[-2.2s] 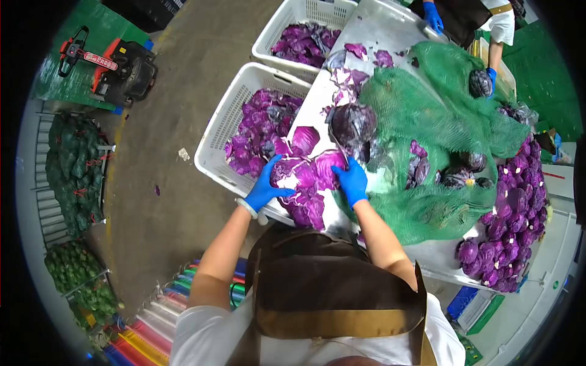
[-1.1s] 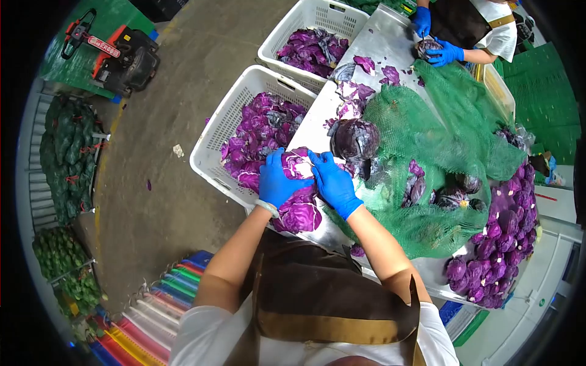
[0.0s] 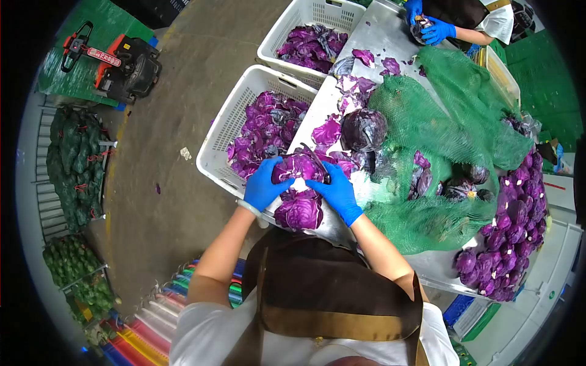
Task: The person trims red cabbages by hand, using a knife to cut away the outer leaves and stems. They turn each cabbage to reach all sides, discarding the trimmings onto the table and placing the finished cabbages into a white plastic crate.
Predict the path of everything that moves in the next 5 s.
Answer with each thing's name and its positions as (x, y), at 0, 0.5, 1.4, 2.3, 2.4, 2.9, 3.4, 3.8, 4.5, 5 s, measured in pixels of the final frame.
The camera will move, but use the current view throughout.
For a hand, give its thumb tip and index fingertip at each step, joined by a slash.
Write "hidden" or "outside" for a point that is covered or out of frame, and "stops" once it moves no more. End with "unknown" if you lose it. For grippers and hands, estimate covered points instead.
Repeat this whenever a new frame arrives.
bright purple cabbage: (298, 173) (301, 176) (293, 196) (259, 186) (251, 179) (261, 183) (278, 189) (284, 198) (285, 208) (289, 187)
curved knife: (318, 163) (323, 157) (328, 155) (309, 158) (315, 171) (293, 149) (353, 145) (324, 164) (329, 160) (329, 167)
bunch of loose purple cabbage leaves: (299, 210) (299, 210) (299, 210) (299, 210) (306, 198) (273, 135) (263, 135) stops
left hand: (291, 182)/(279, 158) (285, 170)/(281, 142) (291, 216)/(289, 186) (234, 185)/(251, 173) (221, 181)/(242, 166) (243, 182)/(257, 166) (251, 179)/(273, 168) (255, 178)/(287, 174) (266, 181)/(289, 174) (315, 202)/(316, 180)
right hand: (308, 182)/(319, 162) (315, 177)/(320, 165) (325, 173)/(332, 157) (308, 172)/(310, 170) (312, 185)/(314, 180) (290, 169)/(286, 153) (345, 161)/(344, 160) (310, 191)/(310, 173) (324, 184)/(327, 170) (321, 196)/(320, 177)

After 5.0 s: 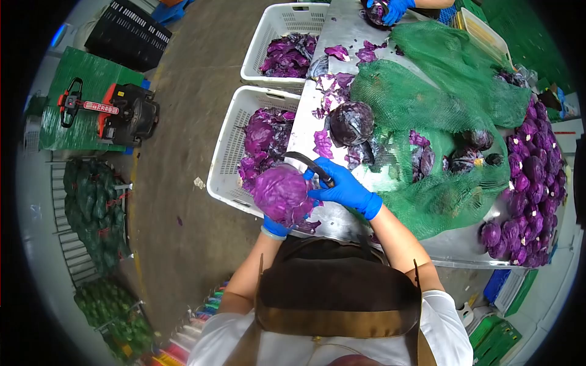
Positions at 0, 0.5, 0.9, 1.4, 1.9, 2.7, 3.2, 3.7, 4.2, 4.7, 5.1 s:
bright purple cabbage: (281, 193) (290, 180) (300, 195) (305, 189) (304, 189) (297, 190) (295, 189) (301, 186) (307, 171) (310, 169) (313, 171)
curved knife: (313, 167) (318, 181) (322, 170) (332, 170) (317, 177) (330, 181) (313, 178) (320, 169) (318, 173) (316, 158) (338, 144)
left hand: (311, 203)/(308, 182) (273, 182)/(301, 172) (298, 197)/(308, 186) (301, 181)/(294, 171) (286, 173)/(307, 174) (276, 180)/(304, 175) (270, 181)/(295, 176) (282, 192)/(292, 197) (323, 184)/(291, 155) (325, 182)/(294, 153) (328, 186)/(295, 159)
right hand: (311, 195)/(307, 178) (306, 198)/(305, 168) (316, 195)/(317, 184) (325, 188)/(328, 184) (312, 197)/(315, 175) (320, 189)/(317, 179) (313, 196)/(317, 176) (310, 186)/(318, 169) (332, 190)/(326, 171) (333, 177)/(324, 156) (342, 151)/(341, 145)

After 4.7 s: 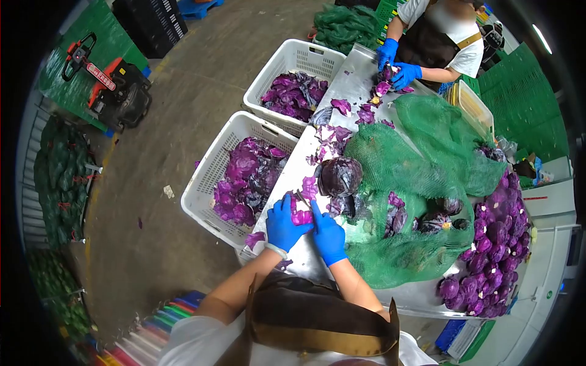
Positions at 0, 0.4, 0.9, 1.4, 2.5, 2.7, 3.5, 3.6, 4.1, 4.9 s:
bright purple cabbage: (298, 211) (301, 214) (291, 222) (293, 217) (290, 226) (280, 231) (275, 221) (273, 210) (281, 214) (377, 283)
curved knife: (306, 202) (326, 193) (335, 227) (318, 225) (303, 197) (324, 198) (329, 202) (328, 194) (354, 199) (378, 300)
large purple cabbage leaf: hidden hidden (316, 229) (308, 244) (308, 244) (308, 244) (308, 244) (308, 244) (308, 244) (292, 237)
left hand: (310, 226)/(286, 193) (311, 229)/(286, 199) (302, 237)/(279, 208) (299, 230)/(285, 201) (290, 245)/(296, 213) (281, 249)/(280, 216) (281, 239)/(264, 203) (278, 228)/(258, 193) (255, 208)/(284, 205) (320, 271)/(332, 257)
right hand: (317, 223)/(313, 202) (329, 200)/(327, 195) (329, 233)/(340, 226) (328, 232)/(328, 229) (301, 209)/(308, 200) (314, 209)/(327, 193) (327, 216)/(328, 208) (318, 212)/(324, 198) (337, 208)/(341, 191) (388, 293)/(380, 284)

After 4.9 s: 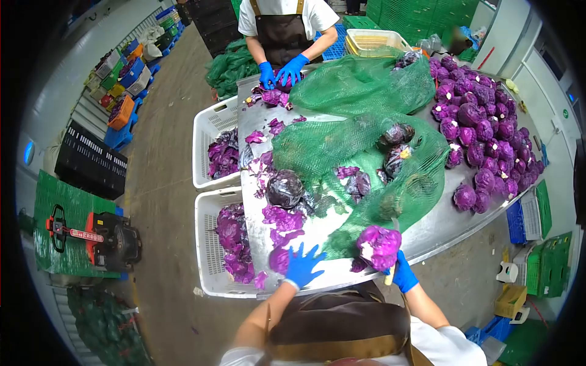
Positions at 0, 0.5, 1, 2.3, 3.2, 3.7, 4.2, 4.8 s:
bright purple cabbage: (379, 248) (406, 249) (485, 197) hidden hidden hidden hidden hidden
curved knife: (392, 261) (413, 271) (485, 215) (388, 208) (294, 202) (312, 249) (299, 250) (316, 241)
dark purple cabbage: (285, 188) (285, 188) (285, 188) (283, 186) (269, 236) (285, 254) stops
large purple cabbage leaf: (280, 260) (238, 242) hidden hidden hidden hidden hidden hidden
left hand: (324, 271)/(324, 254) (230, 242)/(225, 237) (277, 239)/(272, 227) (296, 186)/(264, 177) (274, 244)/(247, 228) (296, 265)/(264, 245) stops
right hand: (396, 248)/(383, 247) (422, 252)/(409, 253) (493, 204)/(484, 207) (391, 221)/(380, 214) (295, 207)/(286, 197) (318, 256)/(312, 245) (310, 257)/(306, 252) (325, 250)/(325, 246)

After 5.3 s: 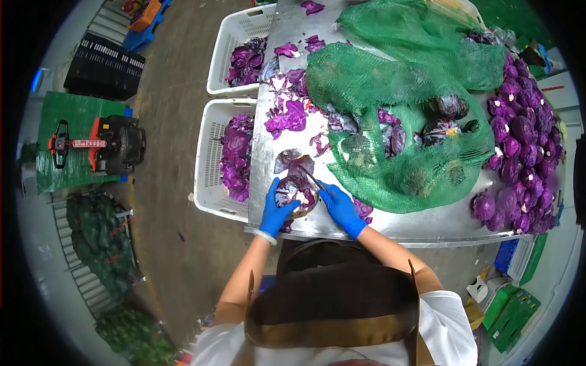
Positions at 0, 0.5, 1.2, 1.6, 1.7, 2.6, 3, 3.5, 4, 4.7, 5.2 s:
curved knife: (314, 181) (317, 173) (306, 164) (331, 154) (334, 152) (312, 150) (303, 157) (315, 141) (314, 161) hidden hidden
dark purple cabbage: (296, 196) (294, 198) (297, 187) (300, 191) (308, 192) (308, 173) (303, 175) (306, 174) (306, 177) (313, 178) (307, 189)
left hand: (298, 204)/(277, 179) (294, 207)/(277, 182) (305, 191)/(285, 171) (304, 200)/(290, 172) (308, 202)/(299, 170) (317, 185)/(289, 156) (310, 178)/(283, 154) (314, 184)/(287, 157) (313, 178)/(292, 161) (322, 187)/(294, 165) (309, 198)/(283, 179)
right hand: (320, 193)/(319, 182) (323, 180)/(328, 174) (312, 176)/(311, 164) (329, 166)/(332, 158) (333, 166)/(339, 154) (316, 156)/(311, 147) (319, 170)/(308, 155) (319, 146)/(320, 140) (324, 178)/(318, 159) (329, 150)/(332, 141) (322, 175)/(332, 153)

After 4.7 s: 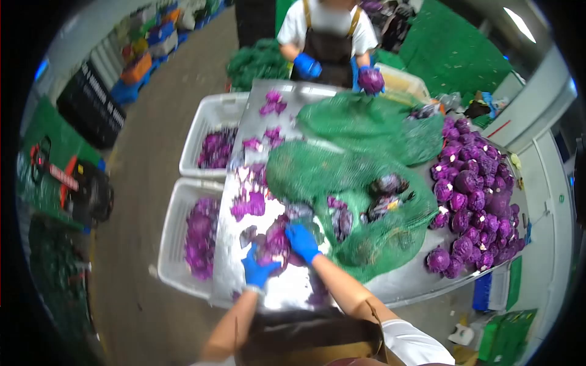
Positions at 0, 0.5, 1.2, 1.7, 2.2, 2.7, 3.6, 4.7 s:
curved knife: hidden hidden (280, 241) (289, 242) (294, 247) (272, 251) (275, 255) (284, 261)
dark purple cabbage: (271, 256) (267, 266) (269, 263) (266, 262) (268, 264) (261, 266) (257, 272) (266, 273)
left hand: (279, 263)/(255, 245) (268, 273)/(245, 256) (257, 265)/(248, 255) (231, 252)/(221, 244) (266, 264)/(257, 251) (268, 269)/(247, 255) (253, 267)/(239, 257) (265, 283)/(247, 270)
right hand: (285, 232)/(287, 225) (279, 252)/(287, 234) (276, 262)/(284, 245) (283, 260)/(288, 246) (286, 259)/(290, 248) (270, 264)/(273, 255) (277, 272)/(273, 257) (277, 279)/(280, 256)

